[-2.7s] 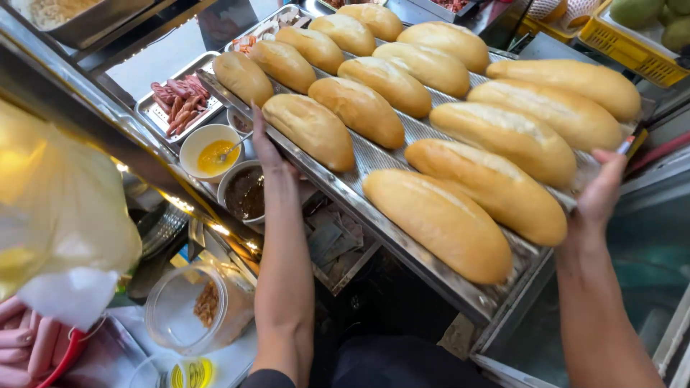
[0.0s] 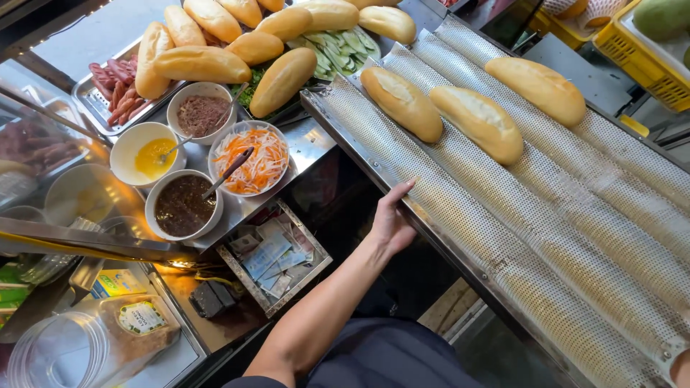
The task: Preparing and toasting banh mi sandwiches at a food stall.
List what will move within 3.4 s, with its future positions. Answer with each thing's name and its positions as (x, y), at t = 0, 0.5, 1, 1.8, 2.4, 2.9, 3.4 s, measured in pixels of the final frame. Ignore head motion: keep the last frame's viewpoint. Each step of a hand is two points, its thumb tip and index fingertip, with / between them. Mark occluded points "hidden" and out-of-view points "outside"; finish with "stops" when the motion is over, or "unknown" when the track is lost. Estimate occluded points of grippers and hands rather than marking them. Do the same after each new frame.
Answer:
perforated metal baguette tray: (528, 221) (526, 226) (445, 183) (388, 175) outside outside outside
baguette: (402, 103) (401, 113) (257, 69) hidden hidden hidden hidden
baguette: (478, 124) (475, 135) (344, 68) hidden hidden hidden hidden
baguette: (536, 89) (535, 103) (408, 28) hidden hidden hidden hidden
left hand: (408, 182)/(421, 180) (404, 194)/(418, 190) (244, 129)/(274, 114) (309, 229)/(318, 219) outside outside outside

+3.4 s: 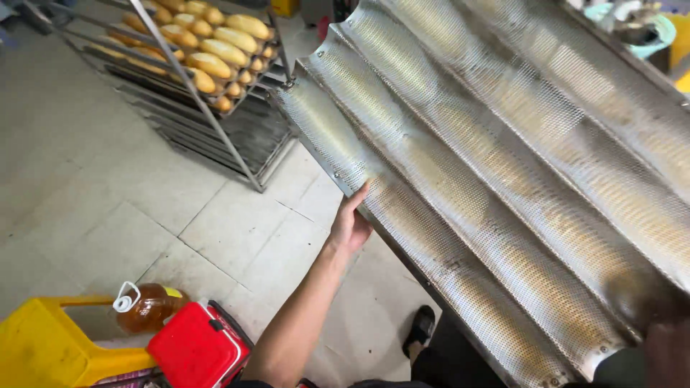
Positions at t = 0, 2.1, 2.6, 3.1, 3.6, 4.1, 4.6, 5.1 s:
perforated metal baguette tray: (496, 183) outside hidden hidden hidden hidden hidden hidden

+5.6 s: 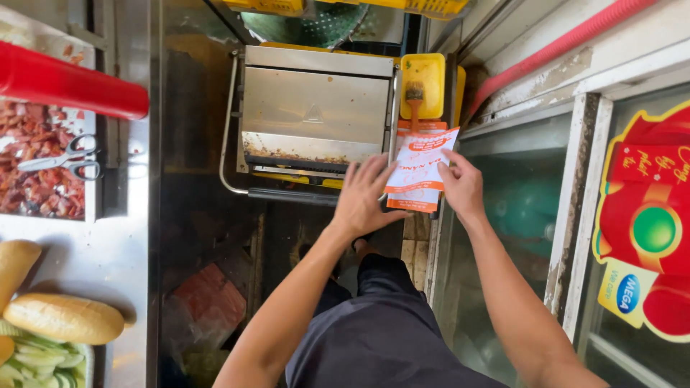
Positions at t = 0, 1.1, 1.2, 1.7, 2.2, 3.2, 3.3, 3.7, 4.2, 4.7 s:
orange and white paper sleeve: (420, 162) (226, 337) (203, 356) outside (197, 335) (302, 140) (302, 92) (310, 72) (300, 178) (230, 203)
metal tongs: outside outside outside outside (152, 253) (378, 198) (375, 182) (367, 142) (477, 224) (343, 230)
steel sandwich press lid: (315, 113) (315, 113) (315, 113) (315, 113) (315, 113) (348, 71) (361, 66) (382, 59) (338, 78) (338, 119)
toasted flat banh mi: hidden hidden hidden hidden hidden (336, 129) (336, 129) (341, 101) (448, 174) (162, 265)
left hand: (402, 209)/(390, 161) outside outside outside outside/(150, 384) (287, 135)/(281, 127) (285, 98)/(280, 85) (292, 70)/(283, 56) (293, 180)/(287, 172) (215, 189)/(221, 189)
right hand: (441, 164)/(448, 148) outside outside outside (165, 293)/(169, 291) (387, 221)/(379, 217) (381, 204)/(375, 203) (366, 165)/(366, 160) (473, 254)/(473, 241) (371, 267)/(358, 245)

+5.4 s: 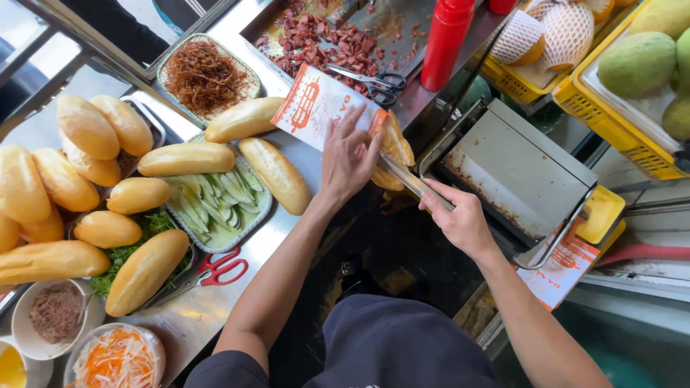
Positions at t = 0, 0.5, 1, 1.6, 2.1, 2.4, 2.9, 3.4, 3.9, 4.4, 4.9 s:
orange and white paper sleeve: (323, 110) (301, 101) (342, 105) (327, 86) (302, 52) stops
orange and white paper sleeve: (558, 269) (558, 269) (558, 269) (558, 269) (558, 269) (544, 231) (552, 235) (481, 235) (415, 204) (466, 130) (489, 125)
metal tongs: (413, 181) (379, 171) (389, 170) (367, 142) (620, 227) (597, 242) (648, 228) (583, 186) (521, 181) (485, 198) (492, 179)
steel sandwich press lid: (520, 172) (520, 172) (520, 172) (520, 172) (520, 172) (520, 172) (520, 172) (520, 172) (514, 128) (564, 126) (579, 122)
toasted flat banh mi: (388, 151) (341, 135) (343, 140) (331, 119) (410, 106) stops
toasted flat banh mi: (482, 157) (482, 157) (482, 157) (482, 157) (482, 157) (482, 157) (482, 157) (482, 157) (482, 157) (482, 157) (496, 153)
left hand: (371, 136)/(363, 144) (302, 97)/(306, 89) (336, 107)/(345, 102) (288, 299)/(391, 337) outside (600, 218)/(593, 218) (620, 263)/(620, 235) (532, 179)/(516, 192) (442, 173)/(444, 165) (498, 110)/(485, 95) (530, 96)/(519, 86)
right hand: (428, 196)/(422, 182) (401, 193)/(398, 176) (395, 180)/(394, 166) (389, 161)/(381, 165) (588, 251)/(603, 256) (576, 264)/(591, 274) (613, 247)/(614, 243) (561, 203)/(571, 210) (508, 207)/(527, 202) (493, 217)/(486, 213) (489, 198)/(488, 194)

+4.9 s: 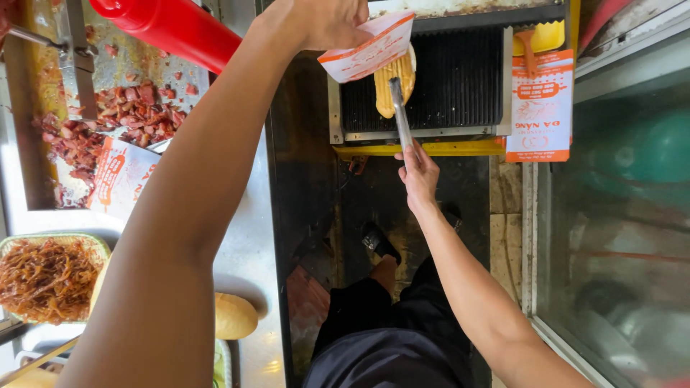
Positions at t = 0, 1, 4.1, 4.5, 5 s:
orange and white paper sleeve: (369, 48) (354, 205) hidden hidden hidden
metal tongs: (402, 121) (481, 225) hidden hidden hidden
steel sandwich press lid: (453, 5) (374, 90) (323, 89) stops
toasted flat banh mi: (394, 81) (403, 174) hidden hidden hidden
left hand: (363, 41)/(341, 36) (343, 193)/(338, 189) (161, 101)/(125, 85) (459, 59)/(449, 3) unknown
right hand: (408, 150)/(408, 140) (518, 257)/(505, 231) unknown

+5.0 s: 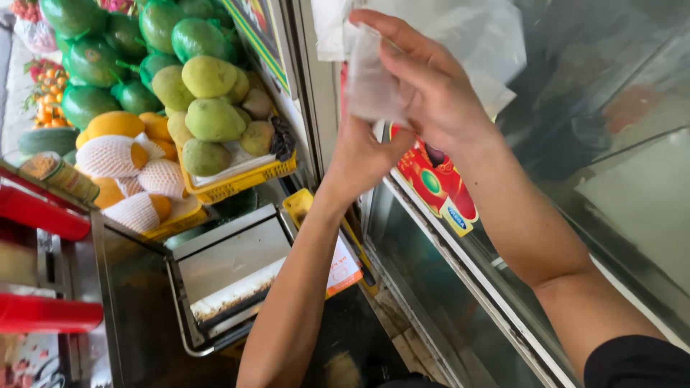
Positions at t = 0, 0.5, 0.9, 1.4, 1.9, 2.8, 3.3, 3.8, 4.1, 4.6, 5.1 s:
clear plastic bag: (383, 75) (273, 226) (277, 344) (286, 350) outside outside outside outside outside outside outside
left hand: (405, 124)/(384, 70) (259, 229)/(272, 223) (242, 339)/(256, 332) (249, 385)/(263, 363) outside outside outside outside outside outside outside
right hand: (385, 50)/(356, 13) (292, 261)/(279, 242) (242, 294)/(255, 296) (239, 326)/(253, 324) outside outside outside outside outside outside outside

